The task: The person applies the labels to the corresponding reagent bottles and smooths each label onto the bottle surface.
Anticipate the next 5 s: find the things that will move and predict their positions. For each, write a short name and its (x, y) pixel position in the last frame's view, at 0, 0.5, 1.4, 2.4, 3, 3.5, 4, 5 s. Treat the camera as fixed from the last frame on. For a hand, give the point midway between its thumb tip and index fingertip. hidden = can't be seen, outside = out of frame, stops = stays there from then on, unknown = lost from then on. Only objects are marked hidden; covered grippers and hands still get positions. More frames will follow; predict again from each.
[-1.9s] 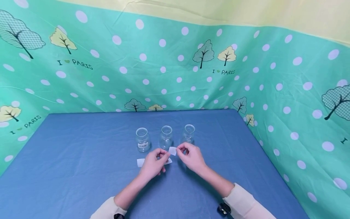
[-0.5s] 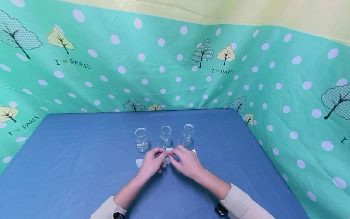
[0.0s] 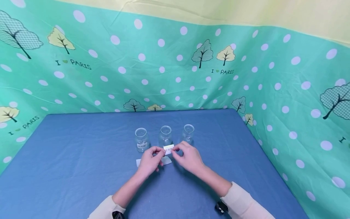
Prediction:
left hand: (163, 153) (162, 152) (161, 149) (160, 147) (160, 146) (159, 142) stops
right hand: (170, 153) (170, 149) (169, 147) (169, 145) (169, 144) stops

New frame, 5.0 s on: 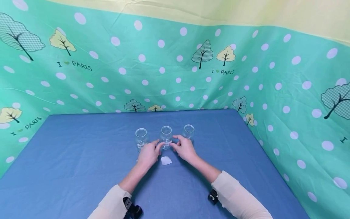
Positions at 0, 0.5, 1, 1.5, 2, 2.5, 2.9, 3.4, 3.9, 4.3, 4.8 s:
left hand: (159, 142) (158, 143) (163, 151) (177, 155) (186, 157) (187, 158) (187, 158) (188, 156) (185, 154) (185, 153) (185, 159)
right hand: (169, 141) (169, 141) (173, 147) (185, 151) (194, 152) (193, 153) (193, 153) (194, 151) (192, 149) stops

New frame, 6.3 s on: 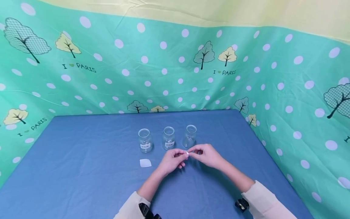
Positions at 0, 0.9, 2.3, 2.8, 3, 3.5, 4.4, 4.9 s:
white handwritten sticker label: (186, 153) (188, 150) (197, 141) (197, 141) (196, 142) (194, 143) stops
pale label backing paper: (186, 153) (186, 151) (191, 151) (196, 153) (192, 153) (190, 156) (189, 155) (186, 154)
left hand: (186, 157) (186, 154) (189, 158) (194, 159) (191, 160) (188, 162) (185, 162) (184, 162)
right hand: (186, 155) (186, 151) (201, 141) (200, 141) (199, 141) (197, 143) stops

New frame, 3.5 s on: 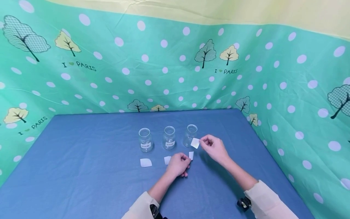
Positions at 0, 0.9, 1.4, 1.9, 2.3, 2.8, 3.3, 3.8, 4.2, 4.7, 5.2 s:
white handwritten sticker label: (195, 143) (194, 144) (193, 145) (192, 145) (192, 147) (189, 147) (188, 148) (188, 145) (188, 144) (190, 145) (193, 145)
left hand: (188, 162) (185, 162) (185, 162) (185, 158) (185, 152) (186, 148) (186, 148) (185, 149) (184, 148) (185, 148) (188, 149)
right hand: (198, 142) (197, 144) (196, 144) (195, 144) (195, 146) (192, 147) (189, 152) (188, 153) (192, 144) (192, 145) (195, 145)

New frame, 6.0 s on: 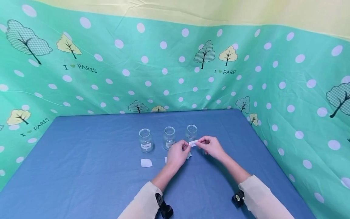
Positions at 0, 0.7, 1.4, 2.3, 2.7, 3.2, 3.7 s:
left hand: (188, 147) (187, 146) (186, 145) (185, 143) (184, 138) stops

